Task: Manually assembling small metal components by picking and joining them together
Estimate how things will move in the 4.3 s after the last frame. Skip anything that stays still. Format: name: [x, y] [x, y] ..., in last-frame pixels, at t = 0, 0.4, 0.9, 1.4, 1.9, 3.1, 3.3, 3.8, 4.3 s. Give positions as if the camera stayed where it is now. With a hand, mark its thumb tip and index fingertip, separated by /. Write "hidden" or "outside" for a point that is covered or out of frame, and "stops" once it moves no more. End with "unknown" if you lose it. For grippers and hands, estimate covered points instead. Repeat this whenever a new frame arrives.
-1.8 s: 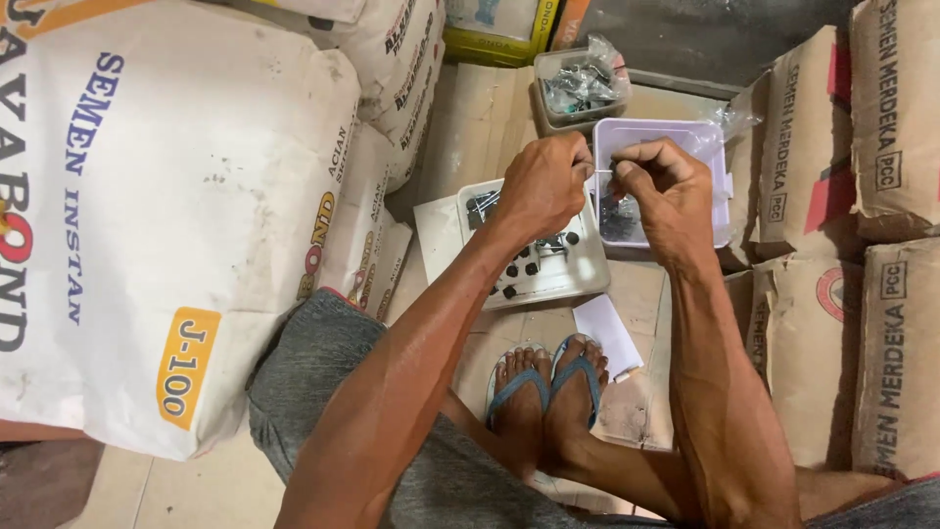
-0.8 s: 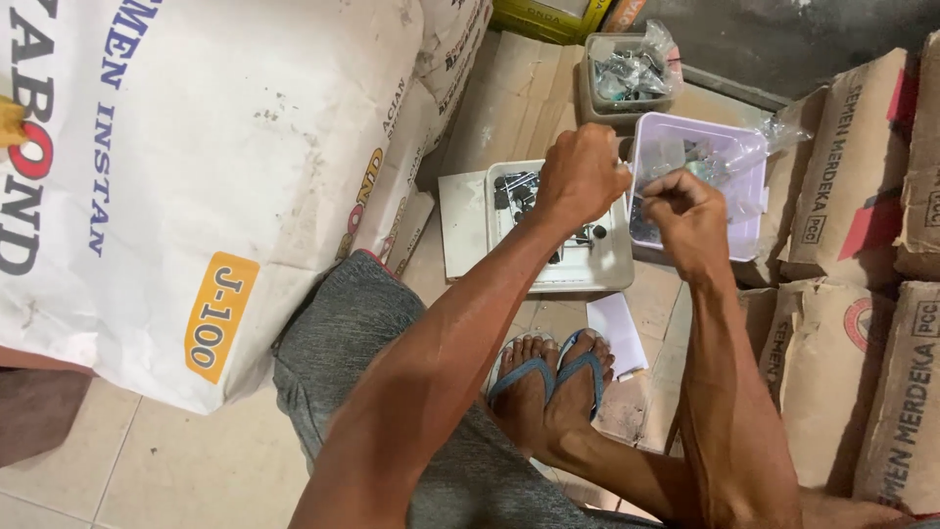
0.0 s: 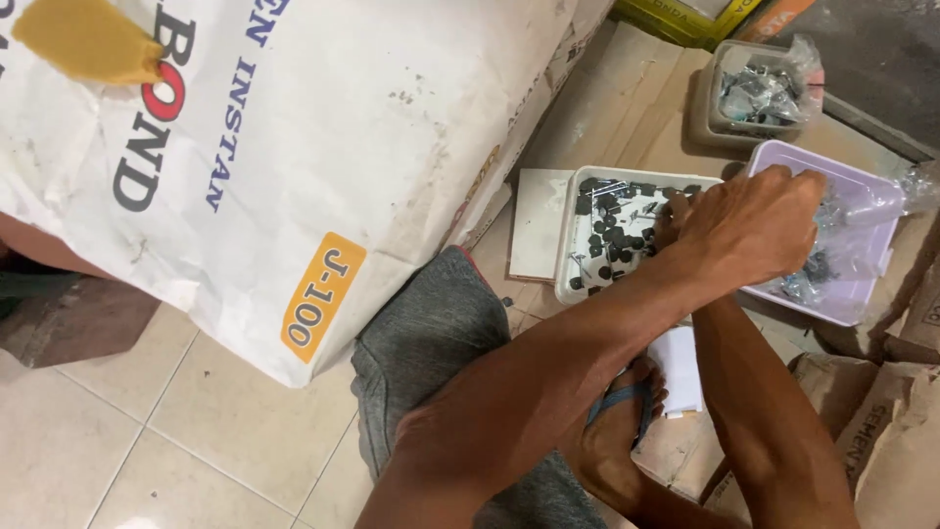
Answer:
silver screw with black washer: hidden hidden [780, 234] [756, 229] hidden hidden hidden hidden hidden
silver screw with black washer: hidden hidden hidden hidden [686, 260] [789, 212] [808, 205] [781, 200] [748, 238]
left hand: [791, 216]/[788, 224] [804, 189]/[799, 168] [822, 209]/[799, 212] [748, 247]/[759, 242] [766, 202]/[733, 150] [802, 216]/[800, 187] [816, 217]/[807, 189] [787, 215]/[786, 211] [723, 251]/[722, 248]
right hand: [628, 198]/[625, 190] [769, 213]/[775, 209] [809, 225]/[813, 216] [771, 231]/[779, 221] [691, 262]/[689, 255] [783, 227]/[788, 222] [796, 223]/[800, 215] [770, 224]/[772, 216] [783, 219]/[772, 227]

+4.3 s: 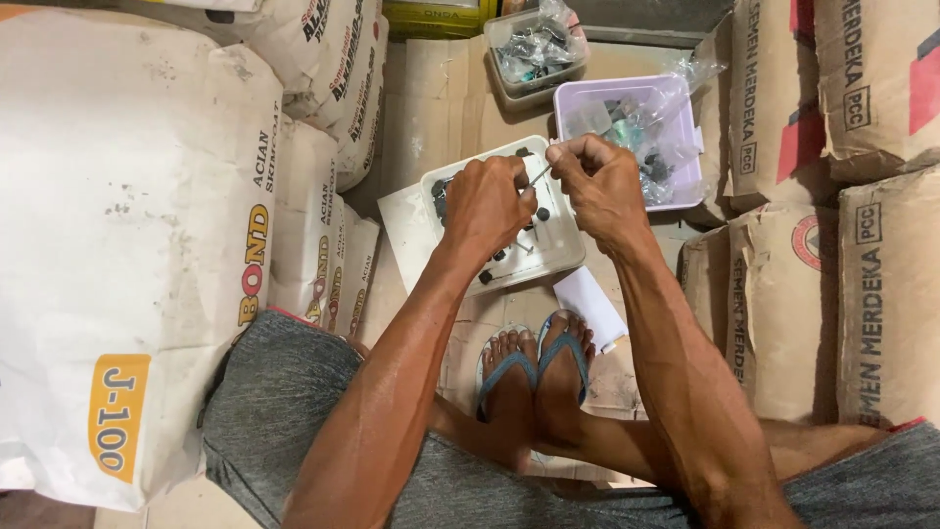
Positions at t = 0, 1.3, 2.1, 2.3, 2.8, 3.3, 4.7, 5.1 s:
silver screw with black washer: hidden hidden hidden hidden hidden [533, 136] [514, 169] hidden
left hand: [528, 194]/[527, 192] [490, 41]/[502, 16] [523, 117]/[518, 86] [529, 114]/[523, 89] [534, 126]/[534, 107] [532, 150]/[529, 137] [516, 172]/[526, 166] [513, 170]/[502, 158]
right hand: [551, 148]/[552, 158] [531, 216]/[541, 217] [528, 230]/[529, 227] [517, 233]/[524, 245] [521, 233]/[528, 242] [539, 151]/[537, 147] [524, 170]/[524, 158] [521, 244]/[521, 243]

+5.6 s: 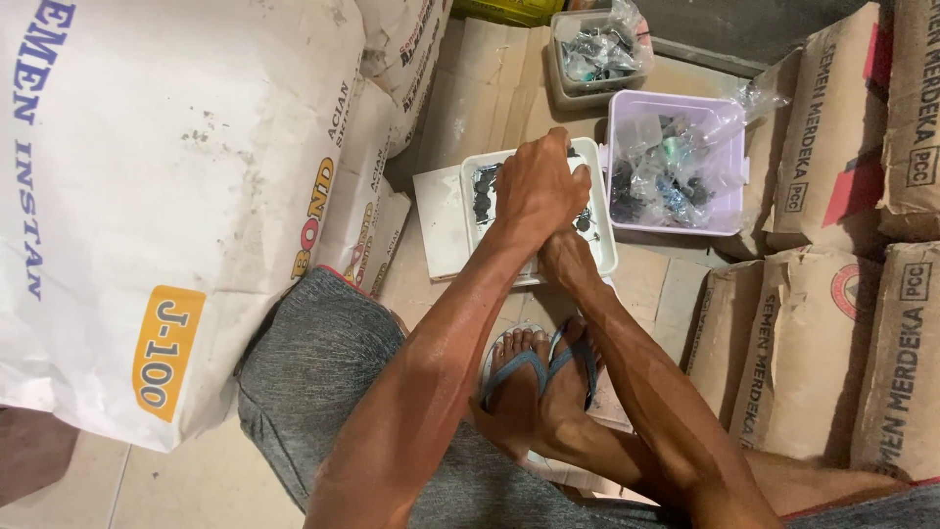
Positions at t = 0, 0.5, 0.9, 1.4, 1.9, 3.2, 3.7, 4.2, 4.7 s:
left hand: [574, 169]/[565, 152] [574, 175]/[564, 158] [565, 176]/[558, 167] [552, 191]/[561, 198] [562, 168]/[575, 170] [565, 176]/[555, 161] [563, 181]/[551, 173] [575, 185]/[563, 169] [572, 185]/[559, 173]
right hand: [544, 254]/[547, 257] [540, 251]/[547, 253] [574, 221]/[572, 223] [592, 204]/[585, 202] [592, 199]/[583, 194] [534, 263]/[539, 248] [540, 240]/[546, 248] [541, 258]/[547, 265] [560, 237]/[569, 250]

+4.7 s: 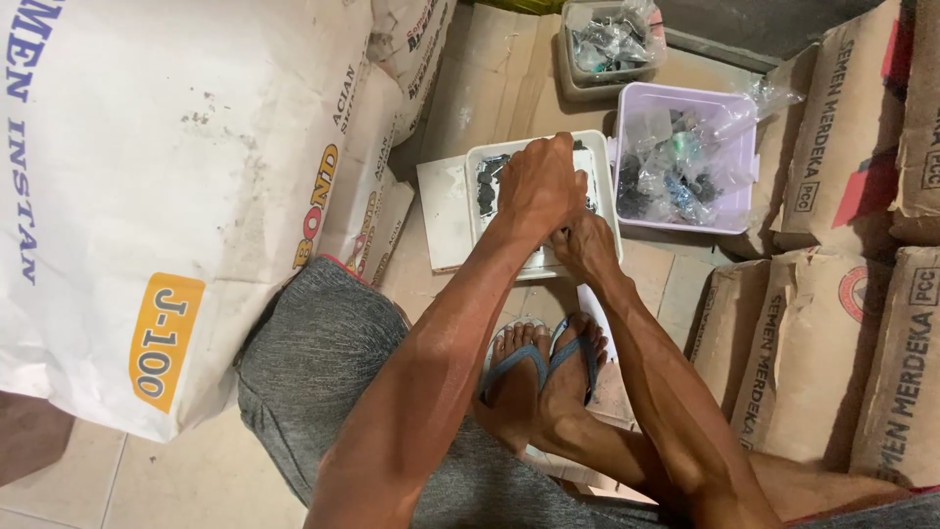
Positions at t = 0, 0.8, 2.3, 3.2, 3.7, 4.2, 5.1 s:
left hand: [576, 175]/[563, 163] [571, 177]/[562, 160] [584, 138]/[591, 132] [605, 190]/[603, 192] [566, 169]/[560, 173] [567, 170]/[559, 173] [588, 158]/[580, 176]
right hand: [562, 229]/[570, 242] [521, 267]/[530, 261] [611, 153]/[610, 129] [648, 151]/[606, 184] [578, 192]/[581, 184] [536, 250]/[545, 251] [597, 164]/[587, 163]

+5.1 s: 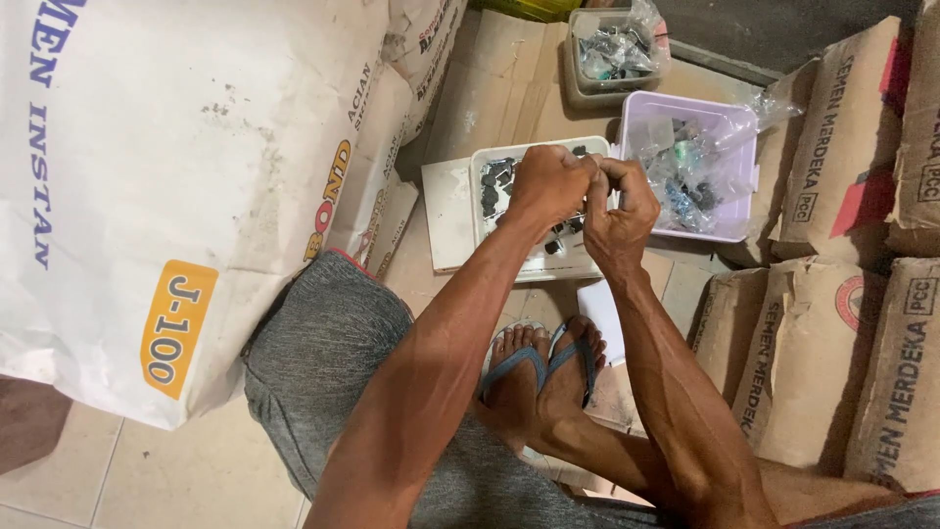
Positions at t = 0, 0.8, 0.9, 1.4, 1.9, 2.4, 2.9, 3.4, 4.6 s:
left hand: [593, 160]/[584, 179] [564, 150]/[573, 139] [562, 148]/[571, 138] [580, 163]/[592, 159] [586, 179]/[599, 174] [573, 176]/[569, 165] [574, 176]/[566, 170] [568, 164]/[556, 181] [584, 170]/[594, 169]
right hand: [602, 166]/[592, 165] [608, 179]/[603, 173] [609, 171]/[600, 168] [601, 177]/[590, 176] [586, 182]/[594, 175] [588, 239]/[587, 241] [538, 253]/[537, 246] [581, 196]/[573, 191] [604, 182]/[604, 164]

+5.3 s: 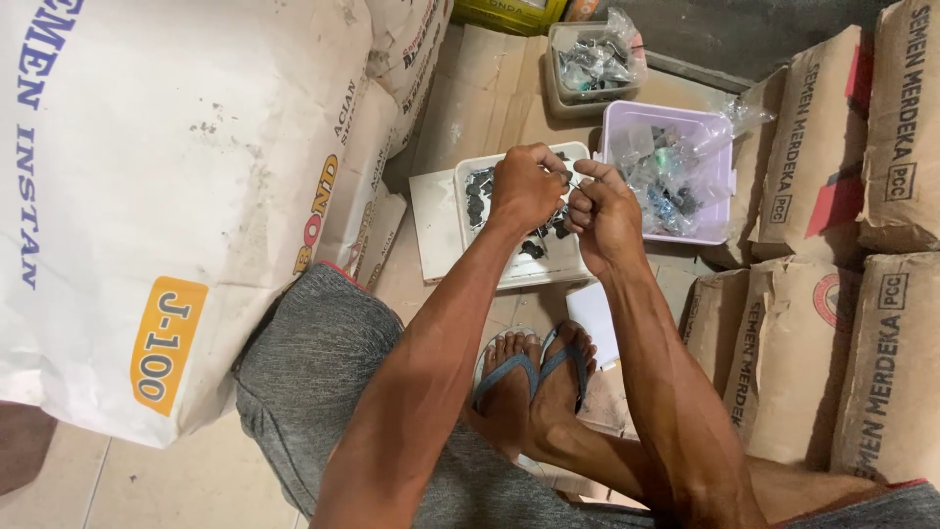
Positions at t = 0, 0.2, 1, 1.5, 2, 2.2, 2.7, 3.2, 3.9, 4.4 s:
silver screw with black washer: hidden hidden hidden hidden hidden hidden hidden [545, 248] [591, 169] [567, 185]
left hand: [557, 177]/[568, 175] [553, 178]/[567, 176] [554, 185]/[561, 188] [555, 189]/[554, 175] [552, 187]/[543, 178] [551, 191]/[539, 188] [556, 182]/[556, 197] [542, 180]/[547, 181] [555, 189]/[561, 181] [556, 191]/[564, 185]
right hand: [583, 185]/[580, 166] [581, 184]/[577, 167] [579, 185]/[559, 177] [560, 196]/[565, 180] [535, 227]/[536, 227] [548, 229]/[549, 230] [565, 190]/[556, 188] [546, 253]/[546, 249] [591, 168]/[604, 148] [569, 185]/[574, 178]

